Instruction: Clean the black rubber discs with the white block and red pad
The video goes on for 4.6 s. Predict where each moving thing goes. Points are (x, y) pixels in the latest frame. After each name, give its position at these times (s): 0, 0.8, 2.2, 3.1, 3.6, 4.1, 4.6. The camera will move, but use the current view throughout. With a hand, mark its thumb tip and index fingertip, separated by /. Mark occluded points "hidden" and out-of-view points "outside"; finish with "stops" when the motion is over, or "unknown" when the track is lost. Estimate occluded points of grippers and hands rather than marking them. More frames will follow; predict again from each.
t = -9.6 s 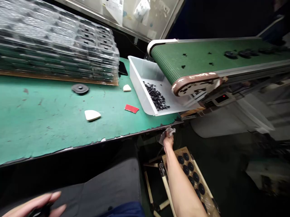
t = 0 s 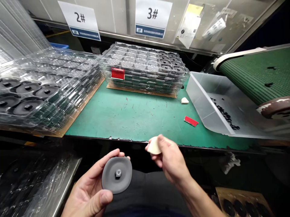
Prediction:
black rubber disc: (117, 175) (124, 184) (127, 201) (124, 206) (127, 197) (123, 206) (121, 190)
white wedge-shaped block: (154, 146) (144, 186) (145, 184) (133, 197) (136, 187) (124, 192) (128, 177)
left hand: (113, 184)/(115, 154) (116, 181)/(120, 159) (120, 175)/(131, 172) (122, 178)/(132, 190) (121, 174)/(134, 177) (123, 177)/(133, 188) (112, 177)/(122, 169)
right hand: (164, 128)/(152, 139) (141, 193)/(134, 193) (145, 192)/(138, 194) (138, 196)/(131, 189) (140, 188)/(133, 187) (130, 193)/(124, 190) (133, 180)/(129, 186)

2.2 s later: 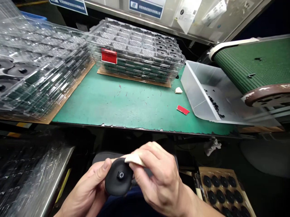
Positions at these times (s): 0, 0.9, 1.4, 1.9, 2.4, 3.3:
black rubber disc: (119, 177) (116, 181) (119, 173) (116, 181) (113, 168) (98, 160)
white wedge-shaped block: (135, 159) (123, 171) (126, 162) (115, 168) (120, 155) (113, 160)
left hand: (112, 155)/(123, 153) (113, 157)/(124, 168) (113, 154)/(126, 157) (115, 158)/(125, 166) (104, 158)/(114, 151) (101, 172)/(92, 145)
right hand: (136, 168)/(129, 170) (129, 171)/(122, 166) (131, 165)/(125, 164) (121, 170)/(115, 168) (124, 159)/(121, 165) (120, 163)/(116, 174)

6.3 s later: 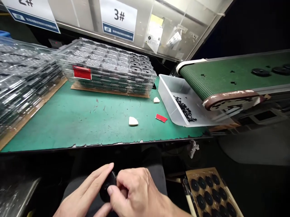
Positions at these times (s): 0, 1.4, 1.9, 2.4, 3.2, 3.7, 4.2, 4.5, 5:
black rubber disc: (108, 186) (100, 191) (100, 195) (100, 195) (98, 198) (94, 201) (96, 205) stops
red pad with grey backing: (161, 118) (125, 175) (122, 173) (121, 173) (117, 177) (117, 176) (118, 178) (117, 180) (116, 184)
left hand: (105, 194)/(110, 169) (106, 205)/(102, 172) (105, 209)/(102, 174) (100, 210)/(102, 173) (102, 212)/(102, 175) (101, 216)/(99, 179) outside/(100, 182) (100, 214)/(98, 180) unknown
right hand: (112, 195)/(126, 199) (129, 164)/(117, 168) (125, 173)/(118, 164) (120, 180)/(119, 164) (118, 185)/(115, 169) (117, 186)/(115, 170) (120, 187)/(116, 169) (120, 191)/(115, 173) (119, 197)/(115, 180)

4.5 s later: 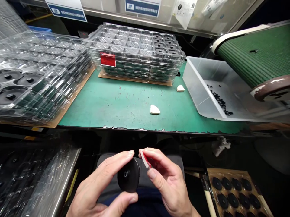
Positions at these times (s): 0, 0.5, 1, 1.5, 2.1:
black rubber disc: (128, 175) (129, 176) (130, 176) (131, 177) (135, 180)
red pad with grey backing: (145, 160) (147, 164) (146, 172) (146, 172) (149, 176)
right hand: (149, 170)/(143, 154) (150, 176)/(146, 160) (146, 182)/(145, 164) (149, 181)/(148, 165) (152, 183)/(149, 170)

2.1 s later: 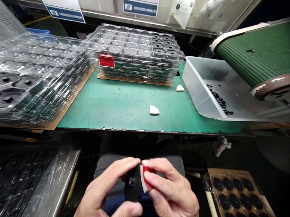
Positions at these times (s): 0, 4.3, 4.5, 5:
black rubber disc: (133, 183) (125, 184) (125, 186) (128, 184)
red pad with grey backing: (147, 178) (156, 173) (153, 176) (154, 165)
left hand: (141, 201)/(135, 163) (120, 163)/(142, 172) (121, 164)/(142, 170) unknown
right hand: (150, 186)/(146, 173) (163, 183)/(152, 167) (161, 185)/(147, 173) (155, 177)/(150, 156)

